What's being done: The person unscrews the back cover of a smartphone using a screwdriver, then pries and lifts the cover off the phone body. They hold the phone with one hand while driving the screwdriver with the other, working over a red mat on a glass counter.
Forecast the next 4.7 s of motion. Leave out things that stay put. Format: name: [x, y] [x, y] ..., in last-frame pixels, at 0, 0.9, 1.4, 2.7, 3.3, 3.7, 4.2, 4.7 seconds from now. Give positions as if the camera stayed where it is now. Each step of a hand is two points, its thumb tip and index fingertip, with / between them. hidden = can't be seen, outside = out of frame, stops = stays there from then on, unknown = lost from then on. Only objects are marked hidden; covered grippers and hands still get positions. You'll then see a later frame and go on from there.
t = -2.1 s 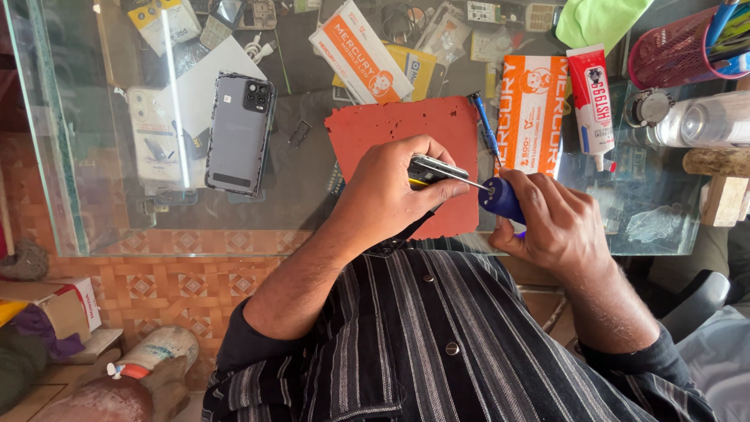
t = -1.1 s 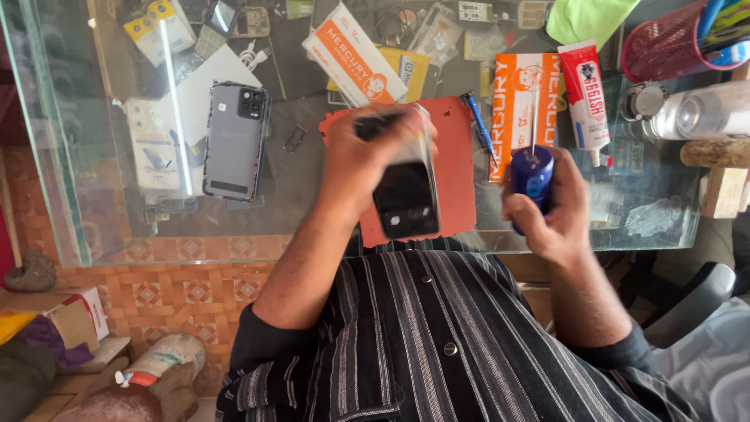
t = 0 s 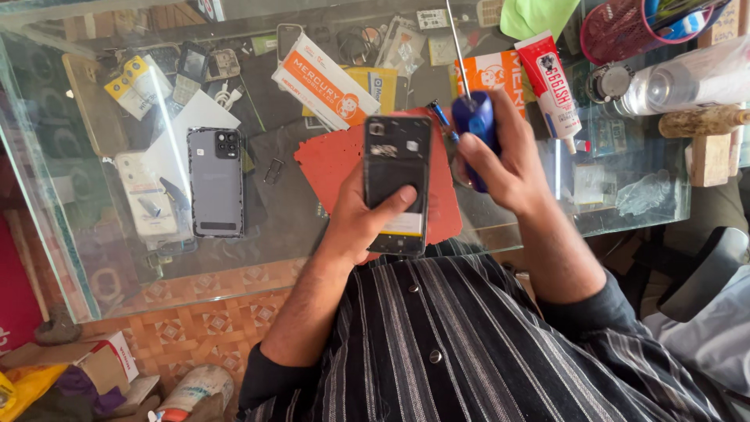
black smartphone body with exposed battery: [396, 184] [345, 165] [352, 171] [377, 171] [350, 175] [347, 174] [381, 173] [381, 173]
gray phone back cover: [217, 183] [217, 183] [217, 183] [217, 183] [217, 183] [217, 183] [217, 183] [206, 169]
blue electric screwdriver: [476, 131] [480, 237] [479, 231] [491, 188] [454, 209] [441, 234] [433, 282] [436, 218]
left hand: [415, 187]/[407, 151] [366, 172]/[355, 146] [372, 177]/[363, 149] [377, 166]/[375, 144] [332, 175]/[332, 183] [327, 182]/[311, 170] [359, 272]/[359, 262] [246, 194]/[175, 185]
right hand: [462, 141]/[463, 112] [487, 250]/[475, 205] [483, 245]/[474, 197] [486, 206]/[499, 162] [448, 230]/[461, 181] [429, 251]/[432, 205] [426, 300]/[412, 270] [436, 224]/[418, 196]

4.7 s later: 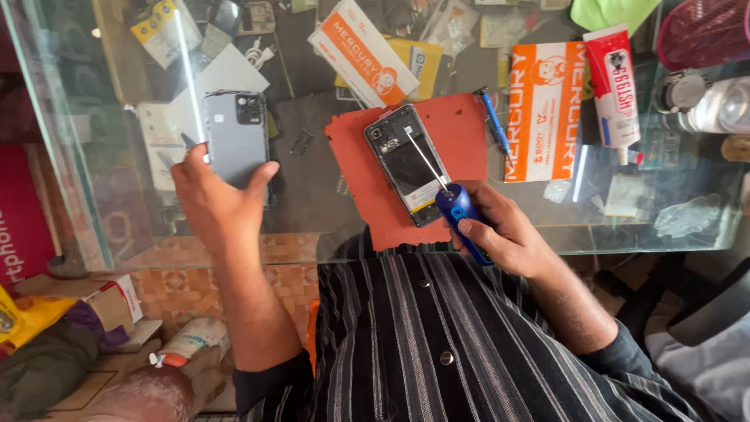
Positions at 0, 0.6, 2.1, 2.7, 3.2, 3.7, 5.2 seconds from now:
gray phone back cover: [237, 138] [283, 142] [286, 133] [282, 135] [279, 140] [279, 142] [285, 145]
blue electric screwdriver: [463, 219] [472, 203] [450, 243] stops
left hand: [272, 167]/[204, 150] [287, 159]/[276, 123] [281, 177]/[365, 135] [276, 182]/[366, 138] [271, 183]/[359, 134] [272, 187]/[360, 143] [272, 191]/[358, 142]
right hand: [462, 225]/[447, 194] [477, 237]/[461, 168] [454, 261]/[449, 209] [453, 259]/[451, 209] stops

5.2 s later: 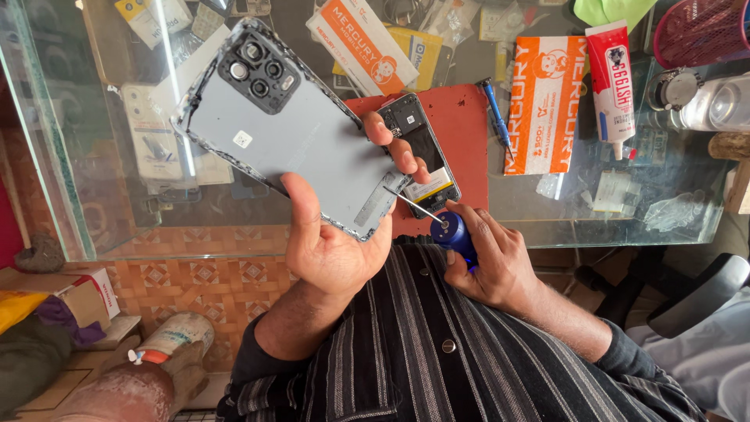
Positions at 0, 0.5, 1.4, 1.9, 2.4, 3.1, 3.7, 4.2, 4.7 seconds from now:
gray phone back cover: [293, 129] [294, 130] [293, 134] [292, 119] [311, 124] [323, 125] [333, 140] [337, 144] [348, 147]
left hand: [277, 179]/[366, 129] [281, 179]/[369, 132] [317, 173]/[361, 135] [350, 160]/[353, 122] [360, 165]/[364, 128] [368, 173]/[373, 147] [391, 177]/[400, 147] [393, 180]/[402, 151] [399, 184]/[410, 158]
right hand: [455, 250]/[457, 200] [458, 249]/[459, 198] [458, 248]/[463, 199] [451, 252]/[458, 197] [451, 244]/[467, 194] [452, 244]/[466, 197] [453, 240]/[472, 191] stops

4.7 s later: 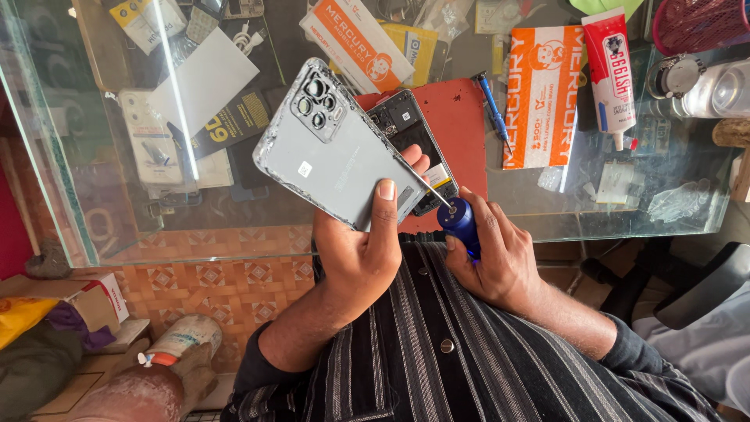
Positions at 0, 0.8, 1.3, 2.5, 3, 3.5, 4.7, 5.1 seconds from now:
gray phone back cover: [337, 149] [350, 154] [365, 158] [391, 166] [377, 160] [380, 167] [391, 188] [393, 188]
left hand: [390, 185]/[401, 158] [402, 187]/[415, 161] [410, 191]/[423, 163] [420, 205]/[422, 182] [364, 151]/[388, 115] [377, 139]/[375, 113] [414, 159]/[403, 119] [412, 162]/[404, 118]

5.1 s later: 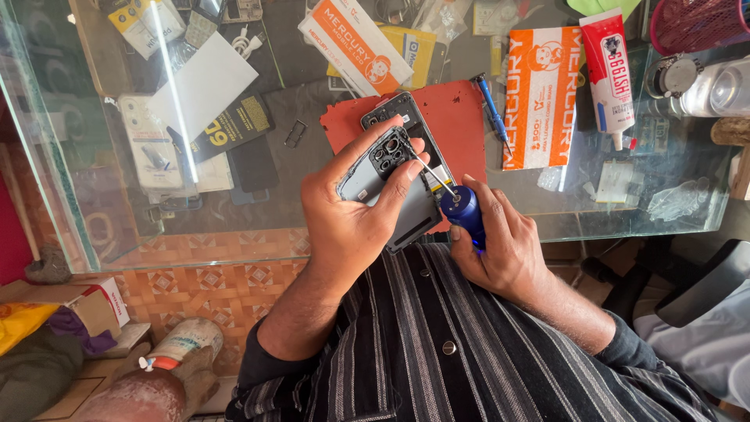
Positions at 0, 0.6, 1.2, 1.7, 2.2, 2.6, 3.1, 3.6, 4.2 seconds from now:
gray phone back cover: [393, 190] [380, 190] [373, 172] [374, 209] [375, 212] [383, 230] [372, 216] [380, 217] [395, 206]
blue electric screwdriver: [462, 211] [466, 203] [481, 193] [477, 201] [473, 196] [525, 161] [470, 196] [487, 194] [463, 205]
left hand: [410, 164]/[402, 121] [398, 164]/[390, 122] [394, 164]/[388, 129] [390, 174]/[385, 143] [389, 166]/[386, 155] [398, 184]/[398, 170] [386, 169]/[386, 139] [394, 179]/[394, 143] [398, 169]/[395, 134]
right hand: [459, 228]/[472, 175] [467, 218]/[477, 168] [484, 209]/[490, 159] [476, 217]/[485, 166] [470, 205]/[484, 162] [504, 174]/[529, 130] [471, 210]/[478, 159] [480, 205]/[494, 156] [457, 218]/[475, 170]

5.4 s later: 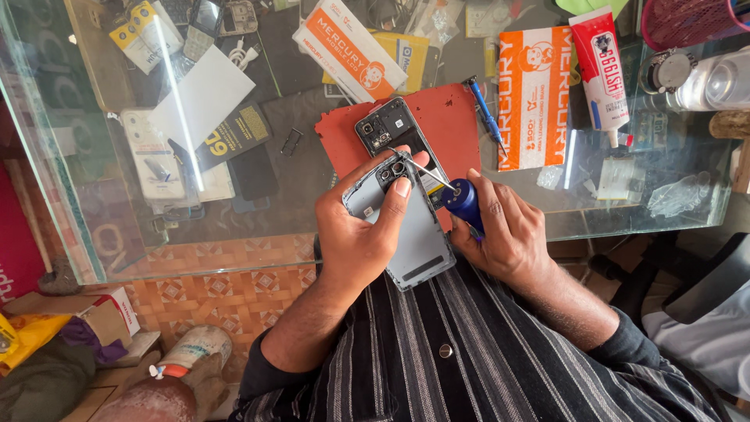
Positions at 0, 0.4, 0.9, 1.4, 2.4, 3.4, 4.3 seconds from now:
gray phone back cover: [400, 220] [398, 226] [375, 208] [380, 195] [385, 192] [377, 190] [386, 191]
blue electric screwdriver: [463, 203] [492, 183] [469, 201] [466, 187] [452, 205] stops
left hand: [404, 182]/[406, 151] [405, 187]/[403, 153] [378, 166]/[377, 138] [387, 154]/[384, 116] [382, 158]/[377, 126] [363, 155]/[351, 121] [376, 161]/[361, 127]
right hand: [459, 211]/[478, 170] [479, 194]/[503, 147] [470, 232]/[454, 161] [459, 202]/[456, 158] [446, 220]/[459, 171] stops

